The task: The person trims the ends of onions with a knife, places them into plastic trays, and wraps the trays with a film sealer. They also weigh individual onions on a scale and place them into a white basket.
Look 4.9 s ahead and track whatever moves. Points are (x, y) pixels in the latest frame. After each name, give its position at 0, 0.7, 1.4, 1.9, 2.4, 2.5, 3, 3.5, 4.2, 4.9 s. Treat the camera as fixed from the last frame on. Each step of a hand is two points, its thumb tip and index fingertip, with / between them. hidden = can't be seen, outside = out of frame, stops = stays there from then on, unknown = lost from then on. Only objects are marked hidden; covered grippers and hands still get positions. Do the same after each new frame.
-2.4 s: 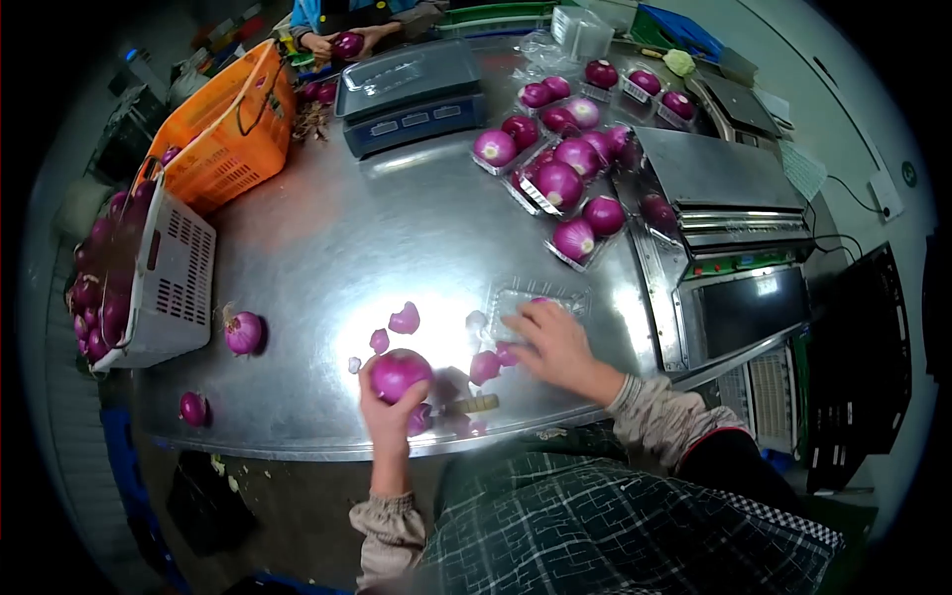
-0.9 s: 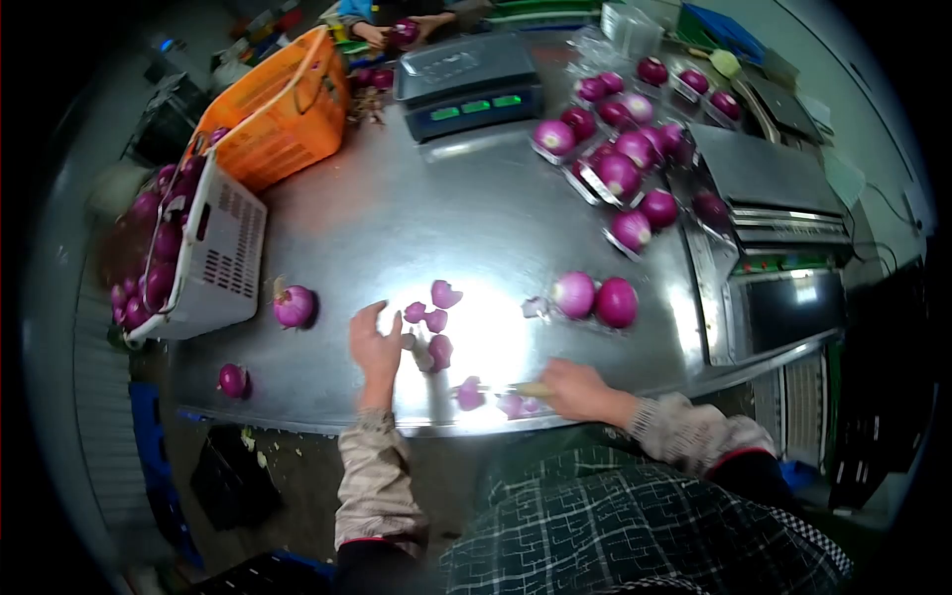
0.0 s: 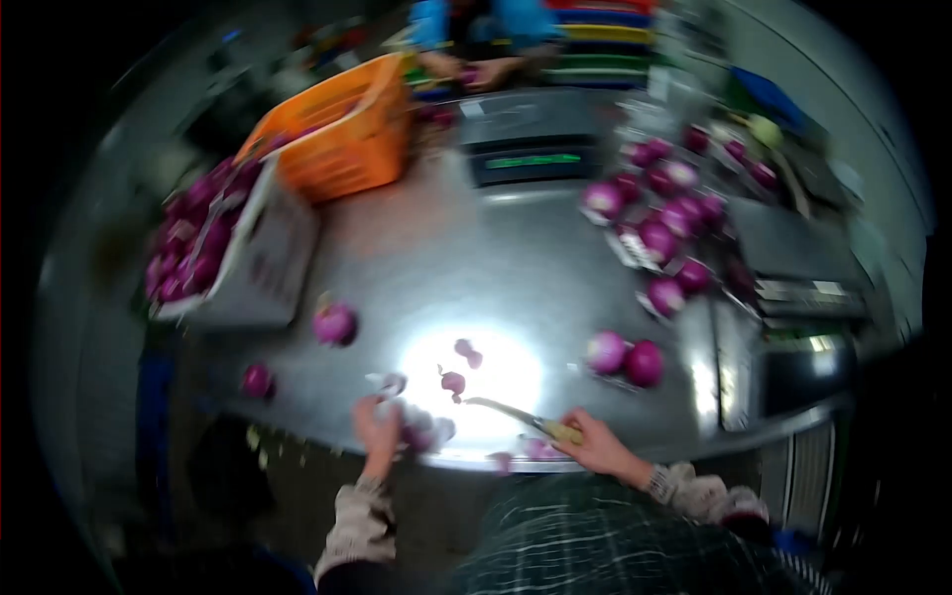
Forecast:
dark purple peeled onion: (643, 363) (654, 366) (842, 249) (841, 254) (841, 255) (841, 256) (840, 255) (840, 255) (845, 263) (854, 361)
pale purple peeled onion: (605, 353) (611, 363) (816, 251) (823, 256) (824, 253) (824, 253) (825, 252) (825, 252) (829, 261) (836, 366)
clear plastic tray: (623, 361) (631, 369) (828, 251) (830, 258) (830, 259) (830, 259) (829, 258) (829, 258) (834, 266) (842, 367)
curved knife with wooden handle: (527, 418) (586, 427) stops
sheet of clear cling film: hidden hidden hidden hidden hidden hidden (846, 297) (880, 212) (850, 261) (856, 354)
onion peel scraps: (416, 421) (456, 397) stops
left hand: (397, 406)/(388, 403) (618, 363)/(597, 339) (816, 269)/(811, 243) (827, 268)/(817, 247) (826, 266)/(812, 245) (826, 266)/(813, 248) (810, 301)/(799, 312) (848, 190)/(848, 194) (832, 240)/(825, 239) (824, 343)/(812, 362)
right hand: (559, 447)/(567, 431) (657, 379)/(676, 358) (850, 275)/(852, 246) (852, 271)/(851, 247) (854, 282)/(851, 256) (855, 282)/(851, 256) (857, 306)/(859, 313) (888, 210)/(885, 210) (848, 247)/(832, 242) (862, 341)/(849, 341)

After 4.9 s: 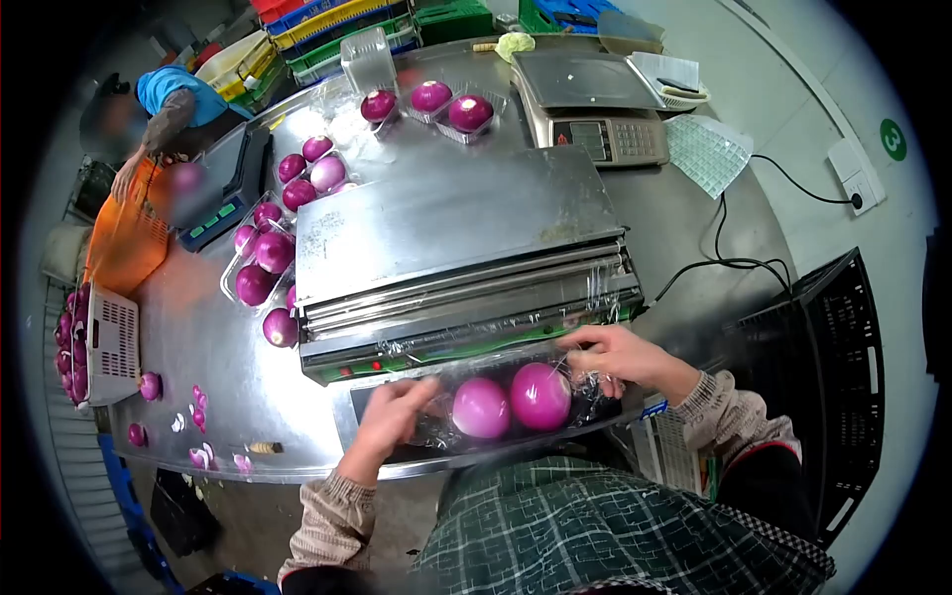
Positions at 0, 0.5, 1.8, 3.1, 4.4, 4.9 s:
dark purple peeled onion: (540, 396) (537, 386) (524, 391) (436, 419) stops
pale purple peeled onion: (480, 408) (476, 397) (473, 398) (449, 409) stops
curved knife with wooden handle: (250, 446) (250, 446) (250, 446) (249, 402) (136, 435) (163, 421)
sheet of clear cling film: (510, 399) (506, 391) (498, 391) (454, 409) stops
round purple onion: (150, 385) (150, 385) (150, 385) (150, 385) (138, 439) (129, 460)
onion peel scraps: (199, 428) (199, 428) (199, 428) (187, 427) hidden (131, 430)
left hand: (427, 380)/(430, 399) (393, 404)/(401, 415) (391, 404)/(389, 417) (206, 416)/(197, 407) (130, 442)/(134, 423) (120, 463)/(129, 442)
right hand: (572, 357)/(560, 347) (611, 356)/(606, 357) (631, 348)/(631, 343) (263, 428)/(257, 406) (136, 432)/(131, 426) (165, 430)/(161, 425)

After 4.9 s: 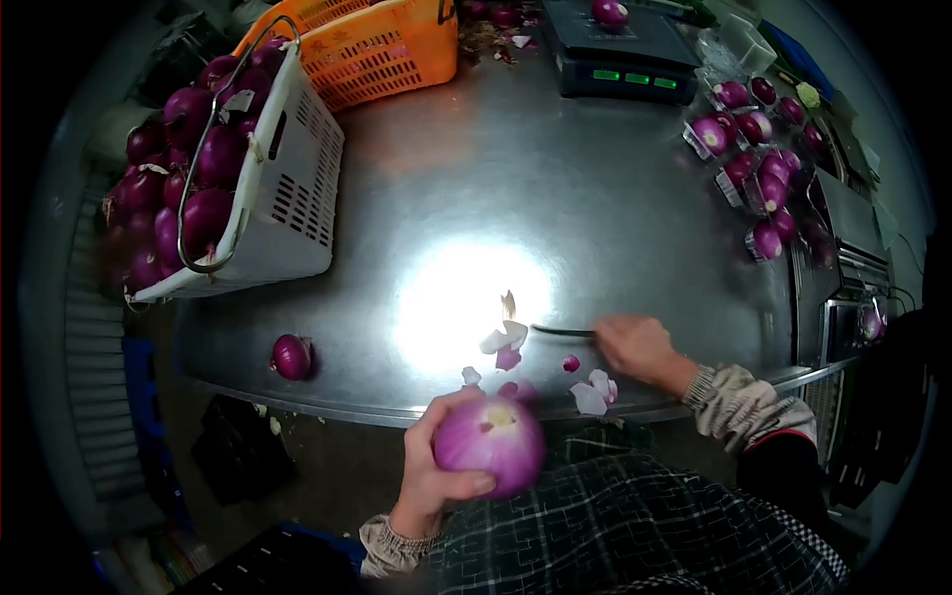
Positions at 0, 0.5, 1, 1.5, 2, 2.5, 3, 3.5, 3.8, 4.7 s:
curved knife with wooden handle: (580, 332) (567, 329) (538, 431) (558, 422) (520, 387) (531, 378) (562, 323) (698, 296) (750, 305) (883, 429)
round purple onion: (489, 445) (492, 394) (505, 421) (520, 438) (494, 404) (493, 407) (498, 420) (631, 305) (685, 319) (699, 301)
onion peel scraps: (509, 369) (509, 369) (509, 369) (509, 369) (509, 369) (509, 369) (509, 369) (544, 382) (584, 372) hidden
left hand: (499, 468)/(484, 391) (517, 454)/(464, 356) (520, 470)/(478, 375) (503, 472)/(516, 392) (542, 426)/(437, 391) (447, 428)/(487, 365) (430, 384)/(545, 386) (576, 308)/(554, 273) (586, 326)/(577, 297) (757, 323)/(739, 314)
right hand: (591, 350)/(586, 340) (540, 375)/(515, 351) (549, 385)/(537, 365) (567, 386)/(554, 365) (558, 364)/(546, 346) (542, 360)/(532, 340) (570, 343)/(552, 318) (656, 302)/(640, 317) (696, 310)/(691, 334) (844, 422)/(851, 401)

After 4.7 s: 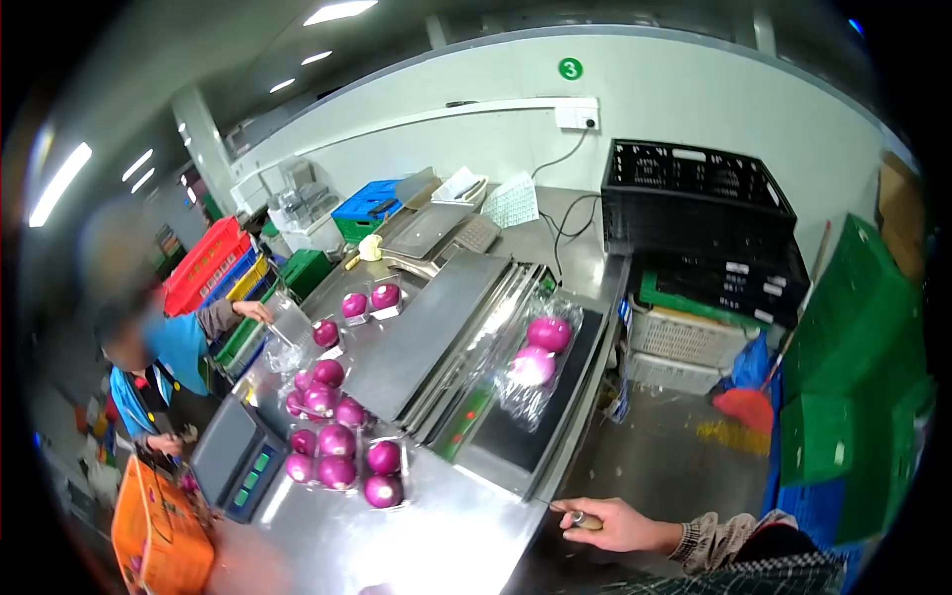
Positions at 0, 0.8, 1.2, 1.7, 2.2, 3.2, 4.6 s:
curved knife with wooden handle: (583, 521) (541, 164) (494, 181) (476, 206) (484, 149) (390, 391) (243, 584)
silver digital scale with keypad: (439, 238) (439, 238) (439, 238) (441, 240) (434, 187) (399, 586) (273, 593)
left hand: outside/(378, 593) (425, 239)/(426, 246) (415, 250)/(418, 266) (401, 255)/(404, 264) (381, 201)/(382, 205) outside outside
right hand: (566, 537)/(555, 505) (539, 186)/(539, 189) (491, 192)/(496, 197) (475, 215)/(475, 220) (479, 158)/(478, 166) (405, 421)/(398, 429) (254, 594)/(253, 585)

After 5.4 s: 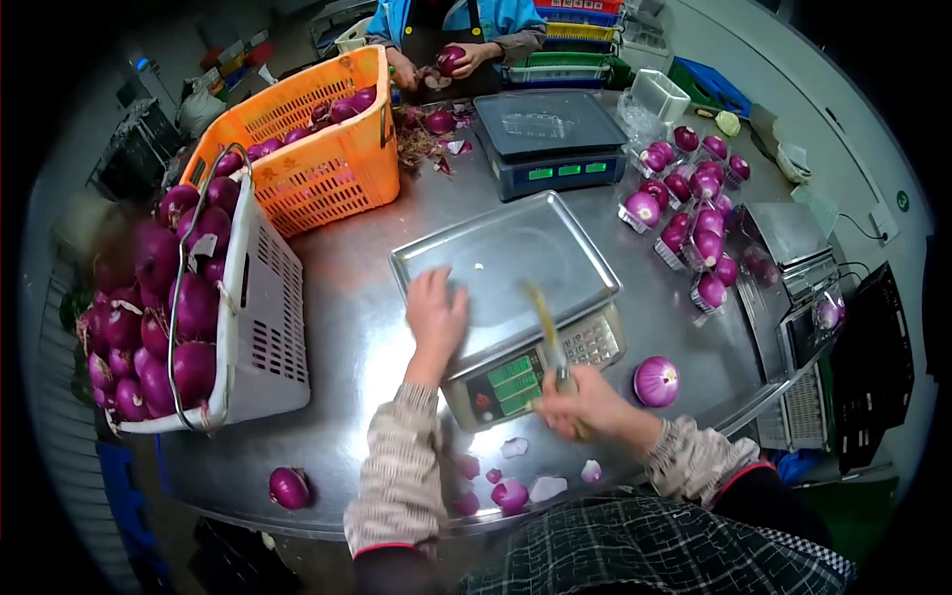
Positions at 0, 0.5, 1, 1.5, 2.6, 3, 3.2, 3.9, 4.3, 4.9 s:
curved knife with wooden handle: (553, 350) (701, 370) (681, 370) (622, 463) (638, 360) (626, 409) (609, 433) (553, 455) (491, 410) (591, 459)
metal wire basket handle: (178, 280) (178, 280) (178, 280) (178, 280) (164, 305) (258, 325) (257, 393) stops
large red onion: hidden hidden hidden hidden hidden hidden hidden hidden (79, 355) (536, 473)
onion peel scraps: (503, 483) (502, 485) (492, 499) (435, 485) (393, 519) stops
left hand: (459, 286)/(451, 277) (557, 455)/(560, 449) (606, 444)/(596, 427) (495, 510)/(492, 512) (188, 411)/(155, 414) (310, 420)/(292, 423) (181, 382)/(162, 381) (108, 301)/(104, 300) (48, 347)/(55, 340) (500, 492)/(475, 443)
right hand: (537, 404)/(552, 405) (674, 397)/(694, 382) (663, 401)/(676, 374) (631, 486)/(617, 479) (619, 366)/(616, 358) (602, 433)/(601, 425) (593, 455)/(592, 452) (546, 479)/(546, 472) (475, 461)/(465, 427) (591, 467)/(540, 468)

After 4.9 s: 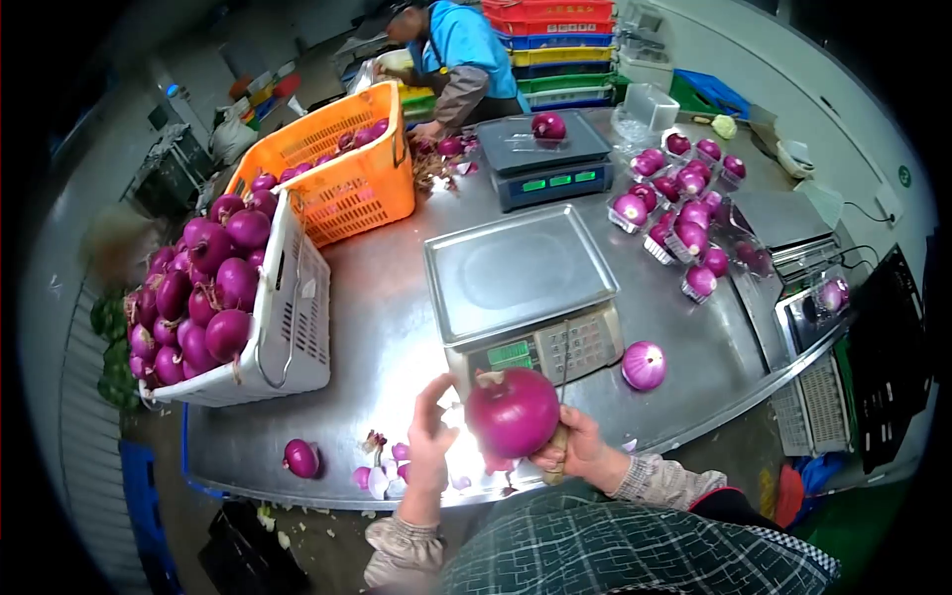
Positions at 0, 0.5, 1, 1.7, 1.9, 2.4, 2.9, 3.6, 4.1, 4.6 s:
curved knife with wooden handle: (562, 402) (521, 429) (525, 452) (548, 390) (559, 400) (539, 407) (488, 421) (501, 423) (496, 490) (498, 506)
large red onion: (512, 412) (513, 440) (523, 470) (488, 454) (543, 447) (494, 457) (483, 483) (486, 480) (495, 508) (490, 522)
left hand: (477, 424)/(459, 380) (517, 464)/(498, 414) (518, 495)/(512, 439) (529, 472)/(462, 441) (554, 478)/(515, 426) (487, 478)/(477, 432) (447, 497)/(467, 459) (443, 499)/(467, 452) (465, 531)/(479, 476) (476, 547)/(468, 487)
right hand: (561, 407)/(518, 410) (561, 410)/(528, 391) (565, 417)/(539, 407) (543, 416)/(529, 408) (561, 394)/(524, 410) (520, 456)/(509, 399) (485, 451)/(471, 436) (530, 430)/(508, 415) (535, 464)/(515, 456) (529, 471)/(498, 464)

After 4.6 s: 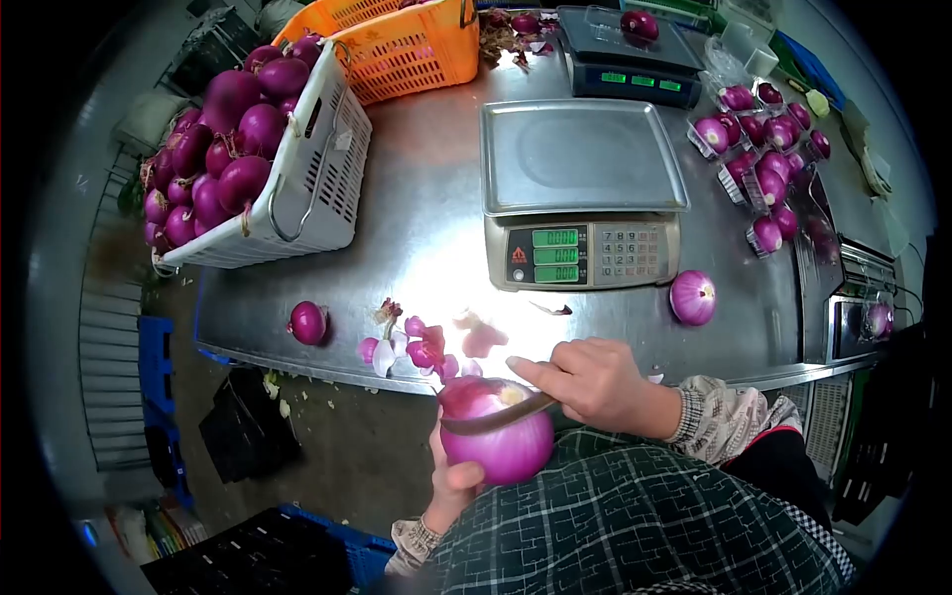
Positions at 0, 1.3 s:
curved knife with wooden handle: (509, 415) (647, 272)
large red onion: (495, 433) (602, 273)
left hand: (473, 464)/(480, 383) (608, 328)/(557, 248)
right hand: (555, 380)/(522, 363) (636, 267)/(604, 270)

